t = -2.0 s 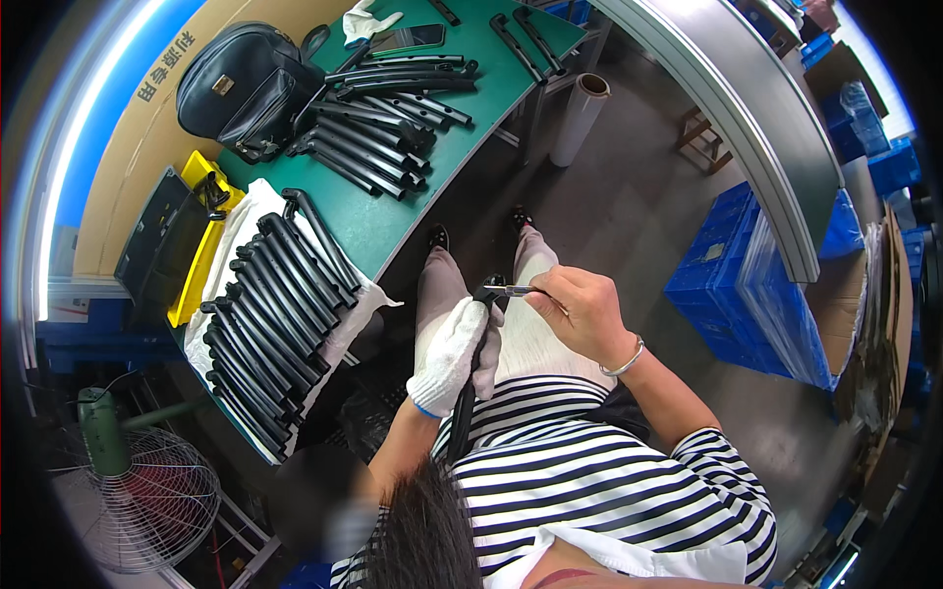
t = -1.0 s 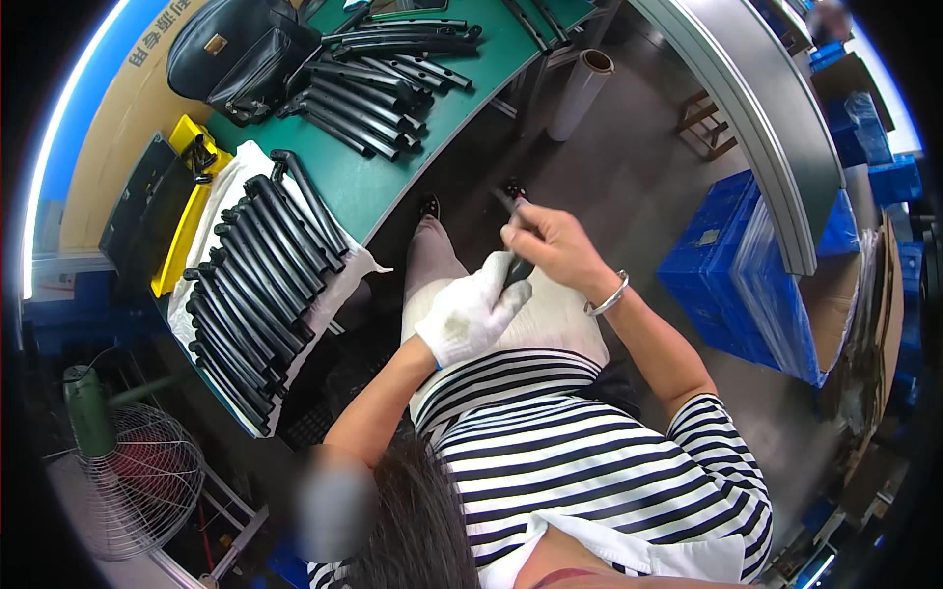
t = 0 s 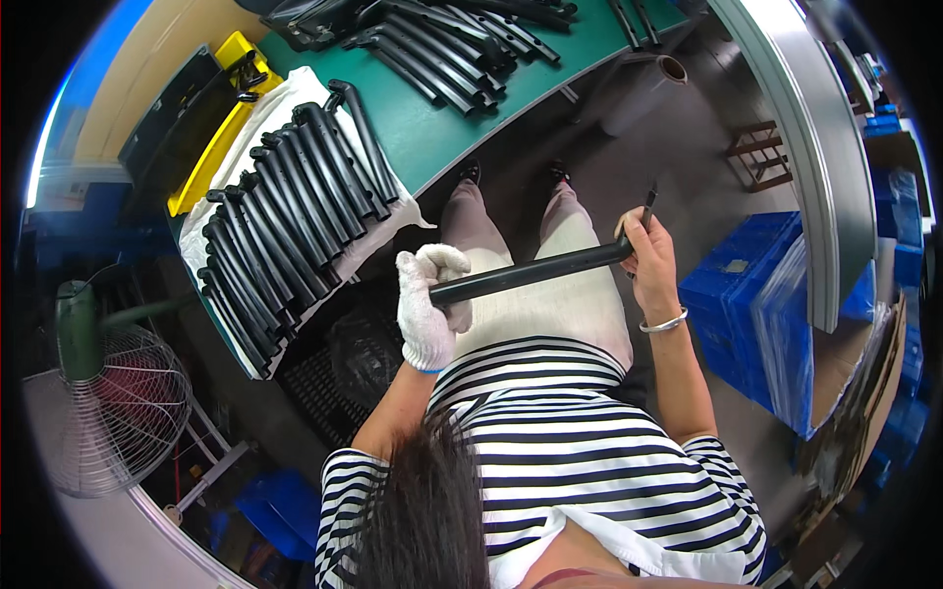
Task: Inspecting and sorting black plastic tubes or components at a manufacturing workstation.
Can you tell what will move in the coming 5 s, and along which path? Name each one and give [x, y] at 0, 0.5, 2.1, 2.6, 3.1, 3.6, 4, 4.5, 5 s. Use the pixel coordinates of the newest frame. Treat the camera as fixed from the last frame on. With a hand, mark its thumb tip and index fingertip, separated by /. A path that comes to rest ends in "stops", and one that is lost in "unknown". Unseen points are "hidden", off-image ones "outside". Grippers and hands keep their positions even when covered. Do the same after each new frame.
small metal craft knife: [648, 209] [608, 201] [608, 231] [605, 192] [590, 229] [591, 230] [633, 200] [607, 190] [614, 209]
black plastic tube with bent end: [530, 272] [514, 290] hidden hidden hidden hidden hidden hidden hidden
black plastic tube with bent end: [404, 75] [404, 75] [396, 82] [541, 291] [520, 313] [521, 312] [517, 313] [520, 313] [523, 299]
left hand: [396, 256]/[462, 271] [506, 317]/[493, 297] [404, 65]/[393, 77] [558, 270]/[564, 279] [545, 253]/[554, 272] [547, 254]/[555, 274] [544, 255]/[550, 277] [553, 260]/[561, 289] [565, 294]/[556, 302]
right hand: [629, 214]/[623, 227] [593, 200]/[584, 224] [597, 238]/[587, 256] [581, 205]/[560, 197] [596, 239]/[603, 234] [596, 243]/[606, 241] [620, 210]/[615, 207] [589, 202]/[571, 225] [572, 237]/[575, 226]

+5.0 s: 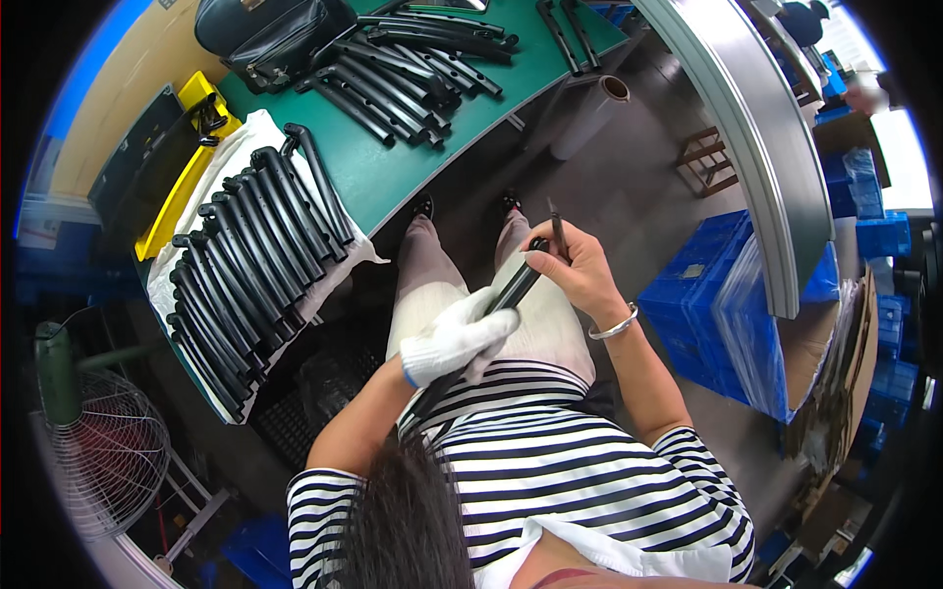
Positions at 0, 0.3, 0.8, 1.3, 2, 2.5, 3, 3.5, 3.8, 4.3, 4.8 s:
small metal craft knife: [558, 233] [552, 236] [548, 245] [593, 212] [572, 231] [558, 235] [530, 212] [552, 232] [554, 238] [552, 267] [558, 205]
black plastic tube with bent end: [477, 327] [472, 319] [471, 310] [505, 302] [473, 287] [469, 282] [364, 245] [259, 239] hidden hidden hidden
black plastic tube with bent end: [351, 112] [351, 112] [351, 112] [351, 112] [351, 112] [351, 112] [351, 112] [351, 112] [351, 112] [325, 113] [493, 285]
left hand: [518, 318]/[511, 327] [498, 322]/[488, 307] [492, 313]/[482, 285] [480, 342]/[469, 326] [345, 277]/[379, 281] [386, 290]/[399, 298] [381, 269]/[369, 269] [283, 206]/[253, 222] [295, 167]/[264, 176] [341, 105]/[343, 123] [483, 319]/[470, 298]
right hand: [520, 264]/[522, 253] [519, 281]/[517, 253] [516, 285]/[513, 254] [568, 217]/[567, 237] [554, 238]/[548, 251] [554, 232]/[558, 259] [527, 211]/[504, 230] [545, 240]/[541, 251] [548, 245]/[548, 258] [547, 272]/[545, 291] [533, 209]/[520, 207]

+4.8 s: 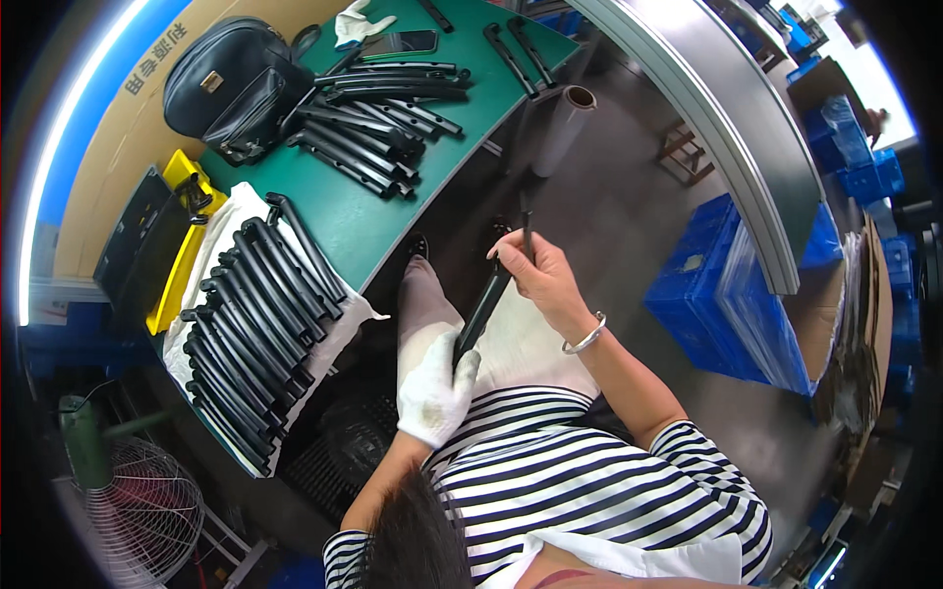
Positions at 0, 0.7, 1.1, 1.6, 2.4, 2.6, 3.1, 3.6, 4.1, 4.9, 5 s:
small metal craft knife: [528, 236] [512, 299] [509, 301] [510, 303] [573, 264] [523, 264] [538, 270] [551, 249] [547, 256] [531, 254] [532, 254]
black plastic tube with bent end: [477, 324] [458, 385] [457, 385] [458, 385] [459, 399] [462, 384] [478, 344] [474, 337] [468, 331] [230, 348] [226, 345]
left hand: [475, 356]/[462, 338] [470, 329]/[487, 337] [470, 331]/[488, 341] [469, 332]/[490, 343] [481, 357]/[495, 370] [479, 323]/[501, 346] [497, 353]/[480, 334] [405, 350]/[415, 362] [371, 340]/[396, 350] [244, 341]/[243, 363] [242, 339]/[236, 362]
right hand: [504, 245]/[493, 244] [523, 307]/[530, 301] [522, 308]/[530, 299] [521, 312]/[530, 301] [571, 265]/[574, 271] [519, 298]/[521, 285] [512, 278]/[525, 288] [532, 266]/[541, 284] [530, 271]/[528, 288] [526, 264]/[516, 278] [527, 266]/[519, 279]

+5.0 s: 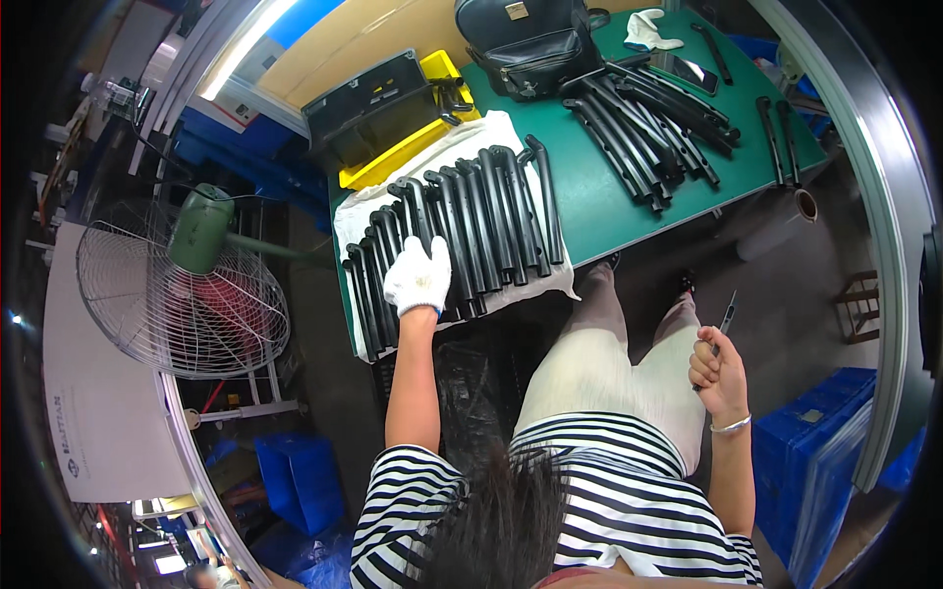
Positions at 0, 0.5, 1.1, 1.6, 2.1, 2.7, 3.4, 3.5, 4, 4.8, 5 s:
small metal craft knife: [725, 322] [718, 326] [712, 353] [714, 299] [707, 339] [715, 312] [684, 345] [683, 345] [719, 325] [758, 314] [748, 319]
black plastic tube with bent end: [607, 152] [607, 152] [582, 146] [654, 359] [623, 401] [613, 394] [611, 394] [611, 394] [615, 401] [676, 350] [658, 341]
left hand: [438, 240]/[416, 255] [517, 185]/[497, 184] [595, 146]/[582, 155] [660, 371]/[647, 384] [670, 350]/[675, 382] [662, 330]/[663, 364] [655, 328]/[657, 353] [654, 330]/[656, 354] [657, 345]/[658, 371] [612, 323]/[615, 332] [558, 288]/[580, 308]
right hand: [715, 330]/[704, 337] [708, 334]/[698, 346] [697, 365]/[694, 375] [685, 302]/[687, 308] [682, 348]/[670, 343] [697, 314]/[665, 328] [688, 357]/[701, 354] [687, 358]/[699, 355] [718, 339]/[715, 349] [734, 317]/[731, 332] [734, 314]/[723, 343]

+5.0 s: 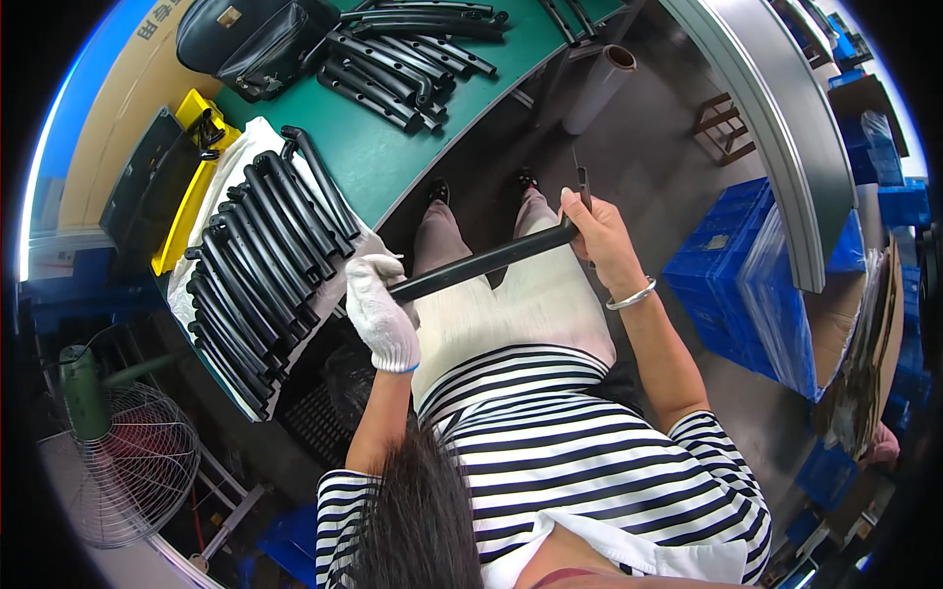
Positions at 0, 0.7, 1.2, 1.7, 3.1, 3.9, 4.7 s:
small metal craft knife: [584, 188] [556, 194] [573, 189] [600, 224] [562, 214] [537, 247] [562, 215]
black plastic tube with bent end: [483, 262] [480, 282] [355, 172] hidden [343, 172] stops
left hand: [357, 264]/[392, 270] [471, 306]/[459, 288] [361, 150]/[340, 168] [372, 105]/[344, 110] [543, 279]/[540, 290] [520, 273]/[502, 269] [527, 284]/[512, 287]
right hand: [564, 192]/[567, 226] [552, 208]/[542, 238] [559, 205]/[550, 216] [588, 232]/[582, 244] [542, 223]/[518, 230] [545, 258]/[559, 248] [554, 239]/[556, 226]

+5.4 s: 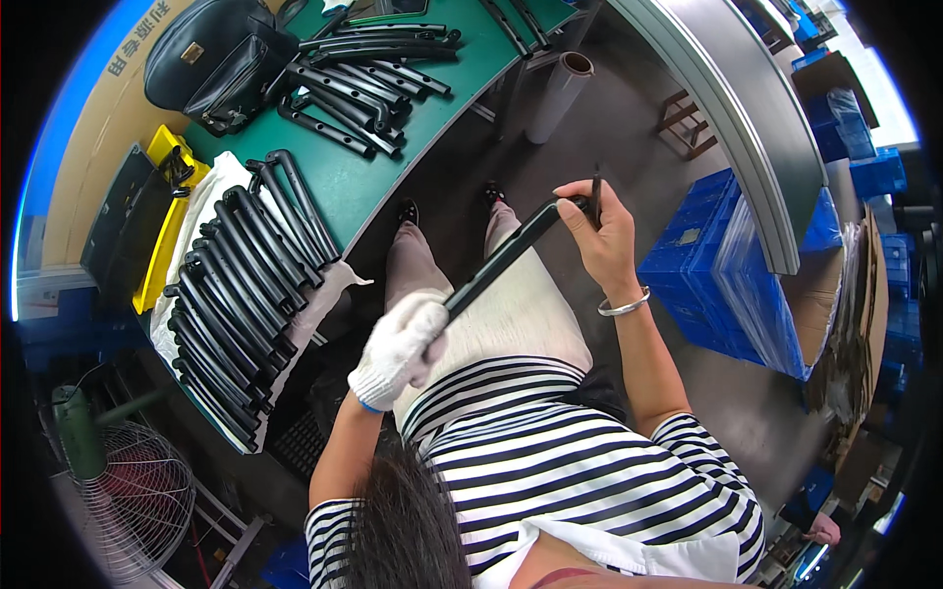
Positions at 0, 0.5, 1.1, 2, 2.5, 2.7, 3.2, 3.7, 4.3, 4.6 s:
small metal craft knife: [597, 197] [570, 215] [555, 176] [557, 197] [558, 225] [560, 234] [508, 200] [520, 233] [502, 267] [506, 266]
black plastic tube with bent end: [498, 264] [460, 271] [466, 270] [275, 236] hidden hidden hidden hidden hidden hidden
black plastic tube with bent end: [326, 131] [326, 131] [326, 131] [326, 131] [334, 141] [305, 130] [459, 324] [446, 357] stops
left hand: [436, 306]/[448, 314] [341, 275]/[362, 280] [378, 281]/[389, 294] [283, 195]/[269, 215] [330, 115]/[322, 136] [302, 110]/[314, 122] [460, 281]/[482, 323] [483, 281]/[486, 282] [482, 284]/[474, 276] [482, 286]/[477, 284]
right hand: [559, 203]/[561, 199] [542, 213]/[550, 233] [541, 182]/[547, 222] [544, 215]/[538, 228] [545, 236]/[541, 250] [548, 244]/[544, 258] [481, 221]/[472, 225] [526, 244]/[513, 250] [515, 275]/[526, 267] [524, 265]/[536, 265]

